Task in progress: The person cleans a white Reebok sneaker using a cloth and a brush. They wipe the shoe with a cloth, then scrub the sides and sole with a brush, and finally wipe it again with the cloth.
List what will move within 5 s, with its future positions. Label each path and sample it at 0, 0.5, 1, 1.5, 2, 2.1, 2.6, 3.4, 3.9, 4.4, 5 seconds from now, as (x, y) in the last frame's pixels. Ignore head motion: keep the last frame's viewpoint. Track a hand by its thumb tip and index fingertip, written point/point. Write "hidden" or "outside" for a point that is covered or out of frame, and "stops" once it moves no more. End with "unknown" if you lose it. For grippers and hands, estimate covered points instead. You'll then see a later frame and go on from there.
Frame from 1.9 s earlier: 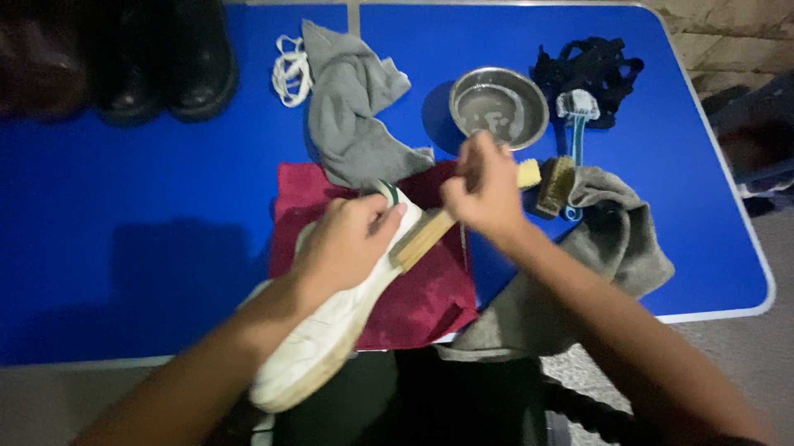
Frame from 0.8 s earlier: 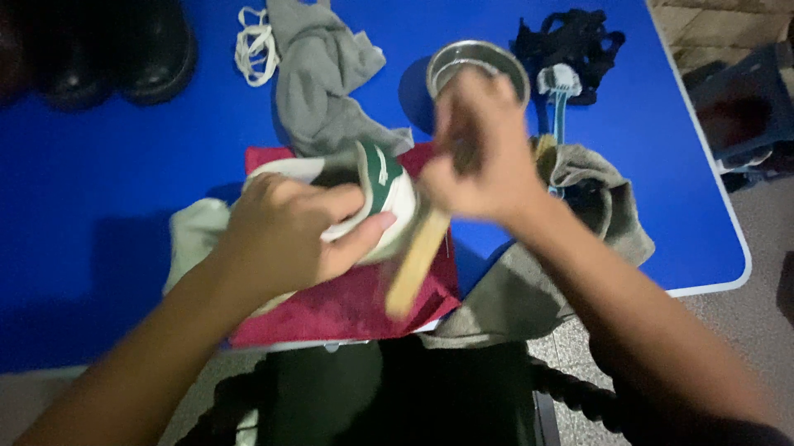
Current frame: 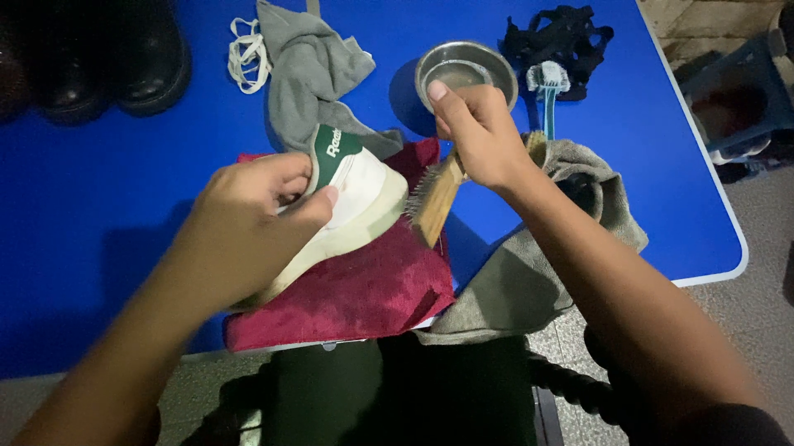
white Reebok sneaker: (335, 208) (336, 187) (335, 167) (333, 168) (336, 180) (336, 181) (329, 179) (324, 203) (351, 161) (348, 168) (356, 226)
long wooden-handled brush: (447, 186) (509, 97) (414, 248) (415, 232) (409, 227) (392, 254) (426, 175) (422, 116) (435, 94) (401, 128) (385, 166)
left hand: (328, 196)/(285, 211) (367, 181)/(341, 180) (362, 193)/(351, 177) (358, 213)/(342, 211) (348, 205)/(306, 230) (346, 205)/(304, 230) (328, 190)/(289, 214) (329, 265)/(293, 260) (368, 225)/(368, 195) (360, 189)/(343, 173) (349, 206)/(356, 206)
right hand: (433, 86)/(467, 135) outside/(513, 105) (401, 162)/(449, 196) (435, 171)/(444, 178) (429, 173)/(438, 178) (405, 198)/(418, 202) (454, 143)/(460, 161) (426, 155)/(416, 162) (437, 141)/(437, 89) (422, 178)/(409, 119) (416, 218)/(397, 166)

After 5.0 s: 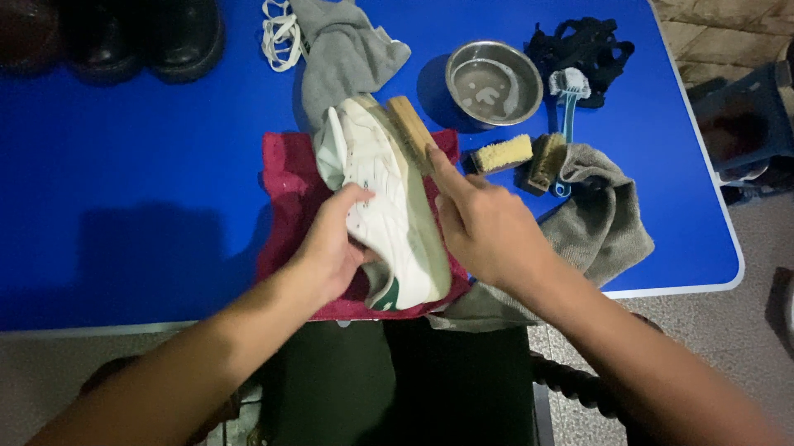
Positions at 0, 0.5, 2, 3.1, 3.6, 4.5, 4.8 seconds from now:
long wooden-handled brush: (422, 149) (422, 143) (432, 179) (425, 160) (421, 152) (411, 148) (416, 139)
left hand: (386, 183)/(386, 186) (407, 168)/(398, 179) (393, 182)/(386, 200) (397, 183)/(389, 203) (394, 181)/(388, 201) (388, 177)/(382, 199) (400, 174)/(396, 195)
right hand: (447, 201)/(432, 150) (445, 208)/(432, 146) (448, 249)/(441, 189) (439, 229)/(434, 165) (443, 209)/(426, 153) (433, 217)/(421, 151) (434, 201)/(424, 139)

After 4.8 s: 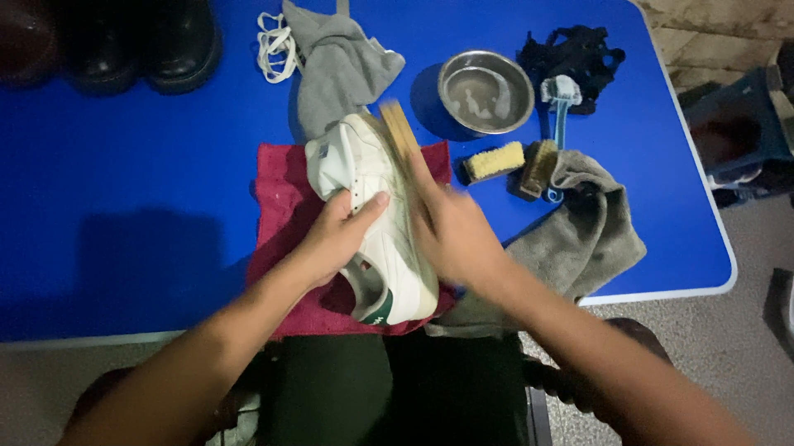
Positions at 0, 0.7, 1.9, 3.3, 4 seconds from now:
white Reebok sneaker: (382, 221) (375, 223) (364, 222) (360, 227) (373, 221)
long wooden-handled brush: (406, 149) (462, 188) hidden hidden (437, 196)
brownish-gray cleaning cloth: (571, 238) (571, 238) (480, 228) (458, 286) (499, 243)
left hand: (391, 182)/(388, 202) (391, 178)/(386, 196) (382, 183)/(378, 200) (379, 184)/(377, 201) (387, 234)/(386, 237)
right hand: (424, 209)/(414, 148) (471, 226)/(473, 171) (405, 172)/(372, 141) (431, 215)/(397, 188) (562, 186)/(545, 184)

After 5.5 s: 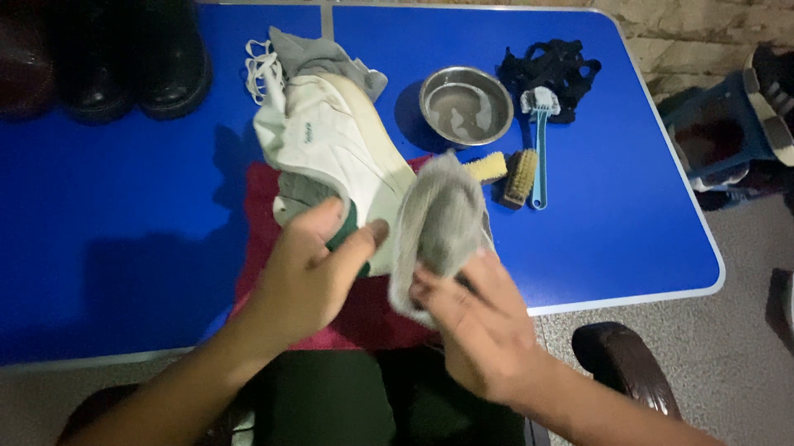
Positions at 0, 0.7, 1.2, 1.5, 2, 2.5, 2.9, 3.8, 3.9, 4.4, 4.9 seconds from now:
white Reebok sneaker: (337, 167) (345, 196) (347, 189) (342, 222) (310, 284) (326, 305) (327, 302) (319, 293) (323, 295) (317, 294) (314, 294)
brownish-gray cleaning cloth: (440, 235) (580, 240) (464, 216) (431, 287) (427, 290) (415, 305) (410, 304) (408, 292) (418, 284) (419, 287) (433, 266)
left hand: (382, 226)/(389, 229) (369, 226)/(381, 166) (363, 221)/(373, 206) (346, 206)/(357, 170) (338, 191)/(369, 176) (363, 199)/(370, 205) (374, 193)/(370, 217) (341, 181)/(339, 204) stops
right hand: (439, 316)/(420, 294) (665, 177)/(629, 171) (507, 138)/(567, 102) (397, 194)/(381, 132) (382, 186)/(366, 165) (395, 220)/(378, 196) (395, 224)/(385, 199) (374, 220)/(365, 207) (367, 241)/(360, 225) (381, 210)/(375, 201) (358, 285)/(342, 280)

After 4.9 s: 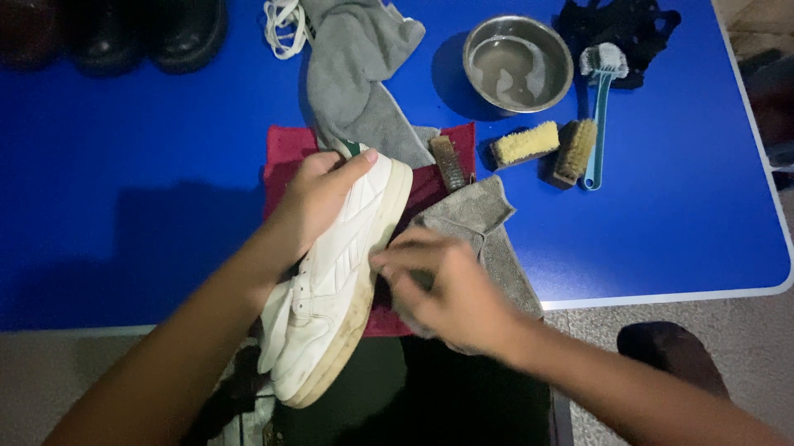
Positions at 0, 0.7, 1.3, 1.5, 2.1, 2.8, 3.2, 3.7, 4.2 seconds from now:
brownish-gray cleaning cloth: (478, 254) (466, 275) (454, 291) (474, 274) (471, 270) (469, 266) (453, 290) (454, 281) (448, 298)
left hand: (374, 152)/(366, 176) (365, 152)/(361, 175) (363, 151)/(361, 175) (362, 157)/(357, 181) (356, 154)/(353, 178) (360, 155)/(358, 179) stops
right hand: (392, 271)/(373, 264) (395, 254)/(378, 247) (402, 232)/(386, 226) (397, 245)/(377, 226) (379, 272)/(355, 248) (370, 302)/(352, 299) (392, 285)/(367, 284) (388, 306)/(374, 328) (392, 247)/(372, 240)

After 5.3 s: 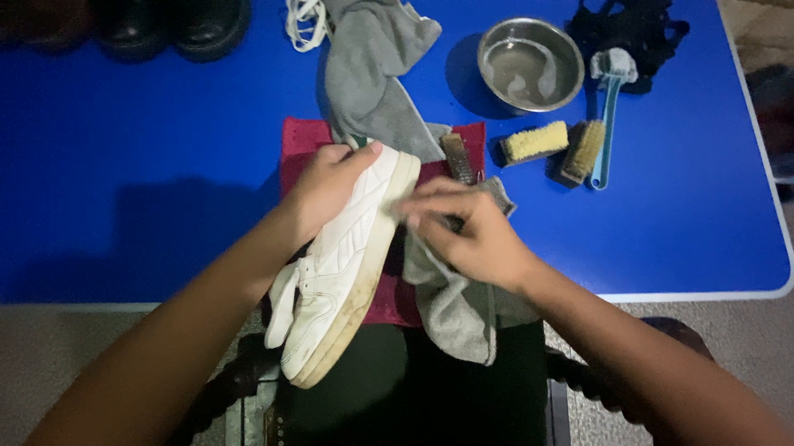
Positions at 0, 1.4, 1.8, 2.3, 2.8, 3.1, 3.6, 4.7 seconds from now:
white Reebok sneaker: (346, 260) (354, 252) (352, 250) (347, 250) (346, 258) (343, 258) (350, 258) (388, 130)
brownish-gray cleaning cloth: (459, 285) (462, 273) (467, 269) (469, 277) (469, 269) (475, 265) (471, 269) (549, 252)
left hand: (382, 143)/(375, 168) (379, 136)/(376, 160) (379, 138)/(374, 161) (377, 137)/(370, 159) (381, 141)/(375, 169) (375, 142)/(372, 166) (381, 145)/(372, 171) (249, 59)/(319, 40)
right hand: (414, 219)/(392, 213) (418, 197)/(405, 187) (410, 238)/(386, 236) (426, 212)/(403, 202) (420, 195)/(401, 180) (414, 233)/(389, 235) (416, 231)/(392, 226) (431, 253)/(524, 102)

